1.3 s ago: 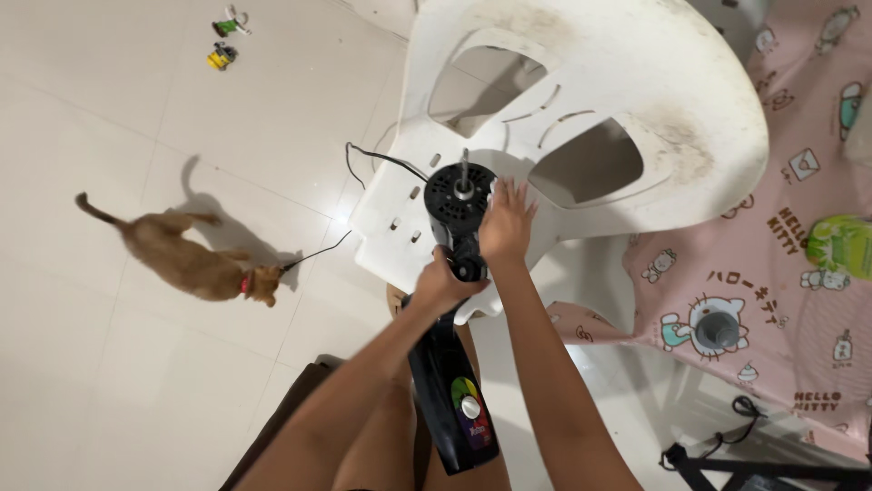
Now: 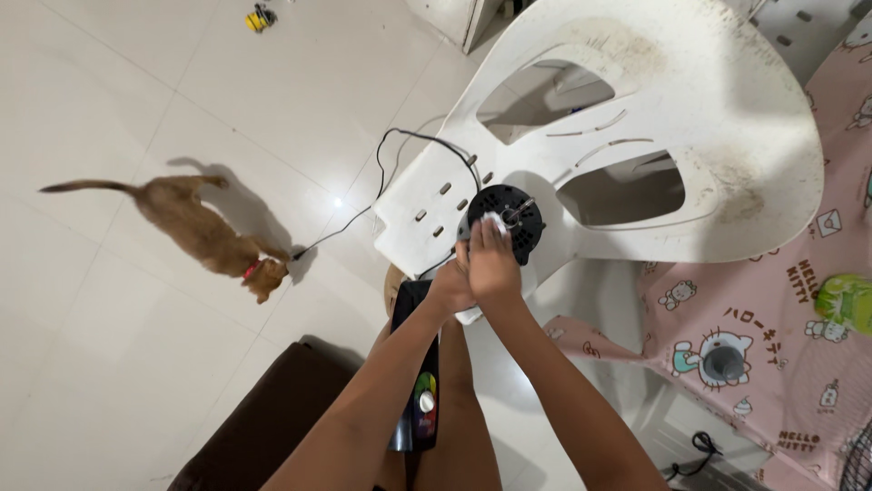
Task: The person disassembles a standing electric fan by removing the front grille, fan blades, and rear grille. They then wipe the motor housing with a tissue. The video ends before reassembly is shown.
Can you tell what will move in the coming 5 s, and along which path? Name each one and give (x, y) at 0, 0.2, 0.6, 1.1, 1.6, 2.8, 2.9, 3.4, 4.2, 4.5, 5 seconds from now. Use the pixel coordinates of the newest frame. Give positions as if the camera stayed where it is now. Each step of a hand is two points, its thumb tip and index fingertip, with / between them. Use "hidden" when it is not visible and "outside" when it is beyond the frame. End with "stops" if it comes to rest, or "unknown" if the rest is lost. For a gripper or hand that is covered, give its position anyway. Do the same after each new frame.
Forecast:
black fan motor and stand body: (463, 266) (471, 266) (482, 268) (481, 268) (480, 275) (470, 281) (468, 274) (480, 217) (493, 243) (484, 262) (490, 267)
white tissue: (493, 222) (496, 207) (550, 189) (500, 207) (509, 234) (536, 207) (514, 247) (510, 273) hidden hidden hidden
left hand: (493, 296)/(474, 248) (492, 300)/(468, 247) (492, 303)/(466, 246) (491, 304)/(465, 249) (492, 313)/(462, 252) (486, 237)/(459, 234) (481, 235)/(454, 231) (496, 171)/(483, 188) (491, 272)/(461, 212) (495, 291)/(460, 228) (497, 232)/(448, 228)
right hand: (474, 240)/(480, 210) (484, 251)/(476, 230) (550, 234)/(547, 196) (538, 189)/(505, 193) (536, 209)/(507, 205) (517, 235)/(517, 204) (501, 282)/(494, 252) (536, 267)/(516, 258) (533, 214)/(529, 206) (526, 228)/(531, 217) (523, 233)/(528, 216)

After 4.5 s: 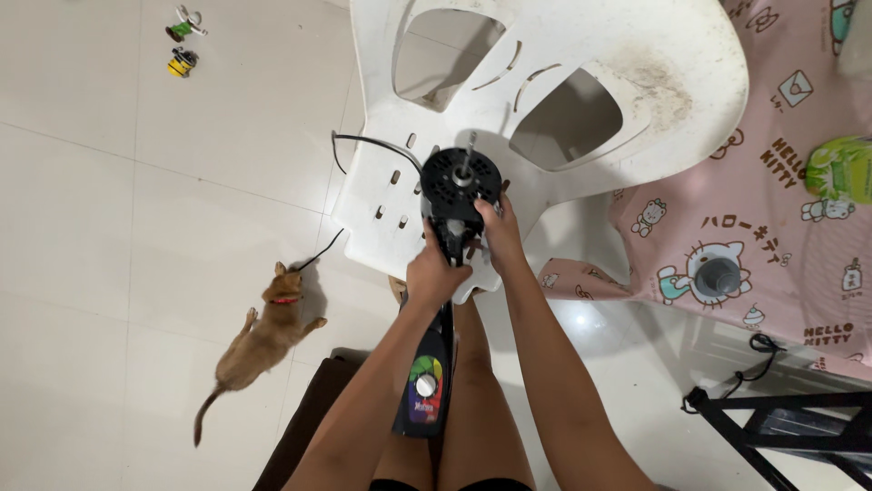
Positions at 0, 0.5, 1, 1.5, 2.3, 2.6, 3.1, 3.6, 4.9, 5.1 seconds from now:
black fan motor and stand body: (451, 245) (459, 248) (468, 212) (465, 201) (469, 213) (482, 220) stops
white tissue: hidden hidden hidden hidden (495, 296) (575, 380) outside (853, 446) outside (604, 383)
black wire rear fan grille: hidden hidden hidden hidden outside outside outside outside (844, 406) (740, 417)
left hand: (470, 271)/(419, 219) (452, 212)/(411, 221) (448, 193)/(431, 168) (429, 195)/(442, 182) (428, 211)/(403, 210) (436, 270)/(442, 265) (514, 342)/(492, 313) outside outside outside
right hand: (480, 199)/(487, 186) (478, 205)/(484, 185) (463, 159)/(449, 105) (423, 166)/(408, 133) (482, 294)/(491, 274) (546, 418)/(548, 403) outside/(720, 465) outside outside (719, 393)/(719, 372)

